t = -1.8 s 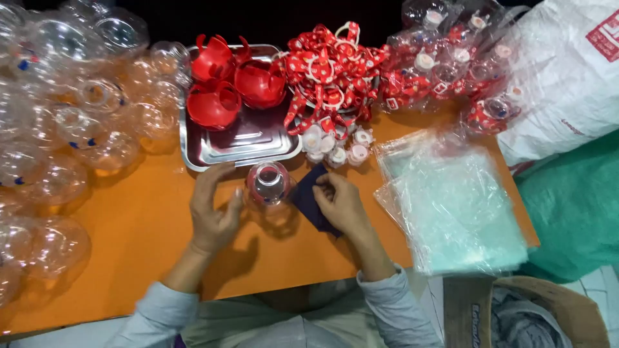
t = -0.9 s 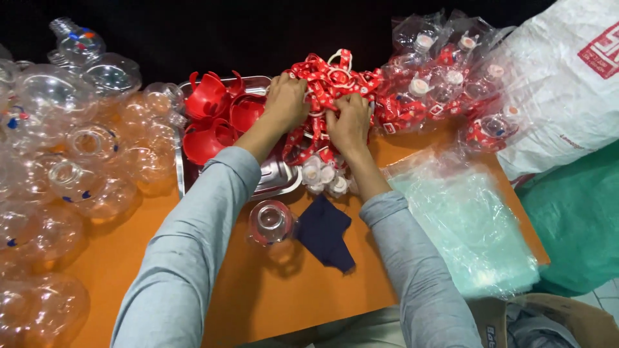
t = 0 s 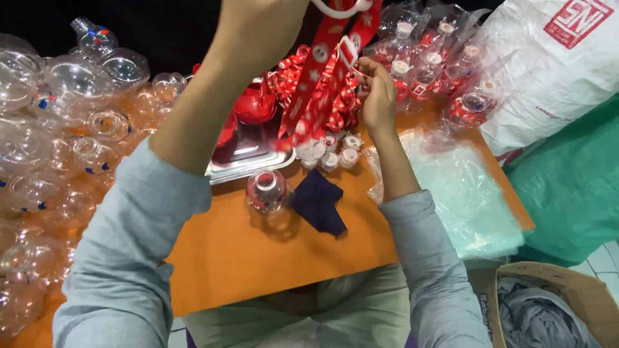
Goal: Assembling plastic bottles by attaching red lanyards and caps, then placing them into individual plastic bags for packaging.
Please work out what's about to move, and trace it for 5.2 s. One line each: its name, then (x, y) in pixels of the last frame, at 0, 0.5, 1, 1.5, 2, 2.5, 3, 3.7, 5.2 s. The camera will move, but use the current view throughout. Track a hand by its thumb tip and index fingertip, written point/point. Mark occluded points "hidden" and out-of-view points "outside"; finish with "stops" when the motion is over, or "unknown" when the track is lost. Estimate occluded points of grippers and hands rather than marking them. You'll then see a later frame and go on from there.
red lanyard with white ring: (327, 63) (310, 204) (305, 239) (300, 259) (284, 246) (268, 242) (256, 247) (277, 219) (272, 227)
left hand: (292, 1)/(275, 17) (295, 157)/(303, 166) (282, 218)/(287, 229) (233, 270)/(229, 280) (205, 247)/(194, 241) (191, 230)/(192, 228) (215, 230)/(211, 227) (209, 227)/(216, 229) (266, 222)/(266, 223)
right hand: (373, 80)/(359, 62) (356, 185)/(336, 196) (347, 200)/(345, 218) (376, 210)/(380, 225) (352, 238)/(349, 215) (338, 244)/(333, 224) (268, 274)/(267, 241) (343, 198)/(354, 201) (292, 214)/(293, 214)

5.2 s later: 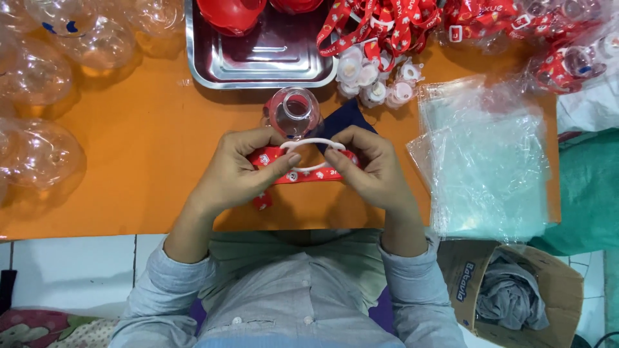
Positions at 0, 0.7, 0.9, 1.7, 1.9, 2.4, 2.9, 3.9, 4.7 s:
clear plastic bottle with red shell: (293, 114) (293, 114) (293, 114) (293, 114) (293, 114) (293, 114) (293, 114) (292, 130) (286, 131)
red lanyard with white ring: (300, 165) (296, 148) (295, 149) (295, 155) (293, 159) (291, 158) (290, 161) (288, 159) (282, 162)
left hand: (295, 159)/(293, 159) (276, 113)/(279, 85) (273, 110)/(280, 99) (270, 105)/(275, 112) (269, 104)/(261, 118) (270, 105)/(266, 120) (259, 108)/(267, 107) (273, 116)/(270, 129) (265, 114)/(260, 128)
right hand: (328, 155)/(327, 154) (311, 107)/(310, 110) (311, 100)/(307, 98) (317, 106)/(316, 119) (318, 112)/(314, 122) (317, 105)/(314, 116) (308, 124)/(305, 132) (298, 150)/(314, 133) (297, 157)/(299, 155)

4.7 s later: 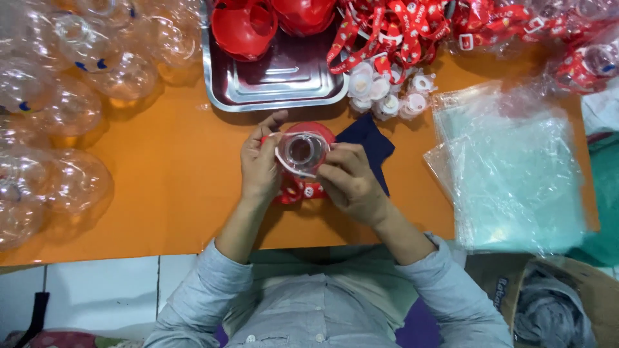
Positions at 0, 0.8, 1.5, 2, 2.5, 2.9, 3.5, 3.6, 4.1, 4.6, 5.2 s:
clear plastic bottle with red shell: (304, 152) (327, 136) (322, 145) (324, 139) (333, 135) (340, 133) (338, 143) (337, 143) (340, 140) (331, 144) (333, 140)
red lanyard with white ring: (300, 181) (316, 172) (310, 181) (316, 177) (332, 177) (340, 174) (339, 178) (338, 178) (331, 176) (313, 181) (312, 183)
left hand: (282, 135)/(278, 148) (301, 133)/(307, 146) (299, 158)/(293, 163) (296, 145)/(298, 159) (343, 150)/(329, 113) (343, 148)/(332, 117) (346, 167)/(327, 118) (341, 169)/(321, 118) (315, 177)/(309, 132) (313, 180)/(294, 168) (312, 181)/(290, 154)
right hand: (315, 175)/(317, 173) (313, 160)/(352, 147) (310, 166)/(338, 124) (341, 155)/(344, 136) (347, 158)/(342, 150) (353, 148)/(352, 149) (352, 153)/(353, 154) (352, 152)/(352, 152) (357, 162)/(358, 135) (316, 182)/(328, 128) (326, 177)/(347, 133)

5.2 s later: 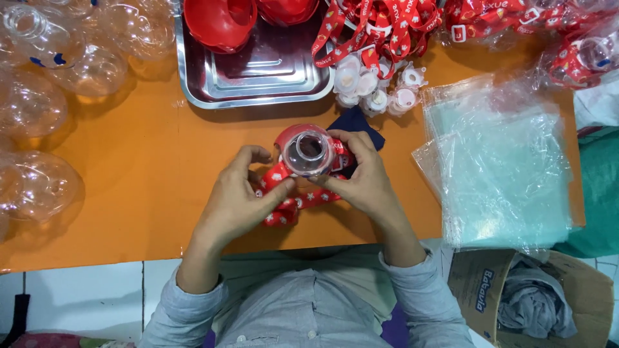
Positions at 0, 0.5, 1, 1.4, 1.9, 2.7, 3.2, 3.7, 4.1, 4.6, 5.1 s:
clear plastic bottle with red shell: (307, 154) (306, 166) (303, 165) (303, 165) (307, 171) (318, 172) (316, 171) (317, 170) (316, 171) (316, 171) (323, 166)
red lanyard with white ring: (293, 189) (295, 193) (298, 192) (298, 193) (297, 195) (287, 198) (291, 202) (289, 199) (295, 195) (309, 195) (294, 183)
left hand: (293, 187)/(269, 159) (269, 190)/(270, 171) (272, 166)/(267, 179) (270, 158)/(269, 169) (284, 175)/(272, 182) (281, 164)/(276, 156) (285, 166)/(278, 185) (290, 159)/(288, 166) (283, 161)/(280, 171) (267, 156)/(264, 167) (214, 151)/(216, 139)
right hand: (307, 183)/(328, 134) (336, 163)/(330, 159) (330, 168)/(334, 179) (333, 158)/(331, 172) (330, 191)/(349, 143) (292, 192)/(317, 146) (291, 193)/(315, 143) (294, 193)/(312, 145) (307, 206)/(333, 127) (356, 176)/(352, 163) (374, 169)/(374, 158)

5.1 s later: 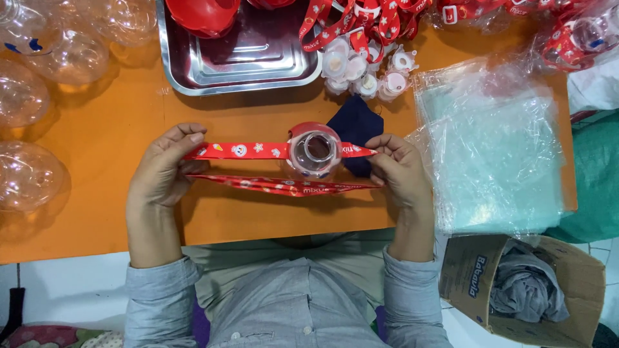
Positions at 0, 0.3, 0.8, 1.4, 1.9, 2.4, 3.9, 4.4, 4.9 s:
clear plastic bottle with red shell: (313, 152) (314, 155) (318, 152) (305, 143) stops
red lanyard with white ring: (285, 169) (295, 178) (310, 178) (316, 170) (304, 165) (302, 162) (294, 156) (295, 155) (300, 152)
left hand: (203, 137)/(205, 125) (309, 197)/(278, 121) (343, 173)/(321, 122) (281, 175)/(271, 139) (217, 148)/(229, 129) (219, 152)/(218, 126) (188, 152)/(185, 127) (194, 152)/(194, 131) (196, 129)/(202, 108)
right hand: (366, 155)/(367, 144) (357, 152)/(348, 171) (352, 150)/(350, 176) (369, 174)/(375, 139) (388, 161)/(393, 136) (399, 156)/(405, 138) (408, 150)/(411, 131) (405, 148)/(408, 130) (406, 144)/(417, 120)

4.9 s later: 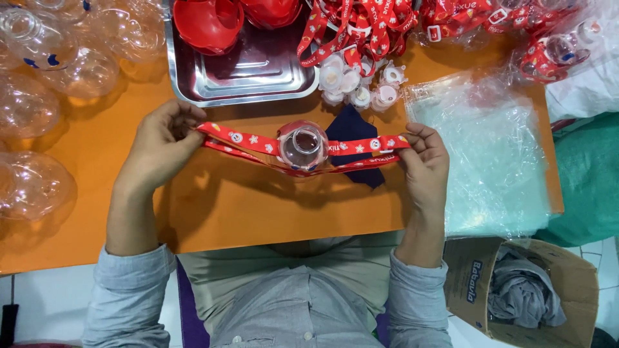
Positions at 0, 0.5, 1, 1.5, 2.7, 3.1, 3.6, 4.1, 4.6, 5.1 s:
clear plastic bottle with red shell: (303, 149) (303, 149) (303, 149) (303, 149) (301, 134) (299, 135) (302, 137) (292, 144) (264, 151) (288, 143)
red lanyard with white ring: (300, 159) (304, 157) (305, 159) (304, 157) (286, 159) (293, 165) (299, 171) (292, 168) (267, 171) (276, 162)
left hand: (201, 137)/(207, 118) (212, 117)/(215, 103) (233, 102)/(236, 97) (268, 107)/(269, 98) (273, 177)/(276, 160) (287, 182)/(275, 163) (290, 173)/(284, 116) (298, 191)/(256, 143) (223, 177)/(226, 138) (257, 167)/(266, 119)
right hand: (399, 150)/(409, 127) (399, 136)/(405, 125) (390, 123)/(392, 110) (340, 101)/(338, 92) (305, 156)/(300, 103) (316, 157)/(315, 104) (304, 167)/(329, 119) (328, 170)/(332, 135) (297, 194)/(297, 167) (313, 165)/(305, 122)

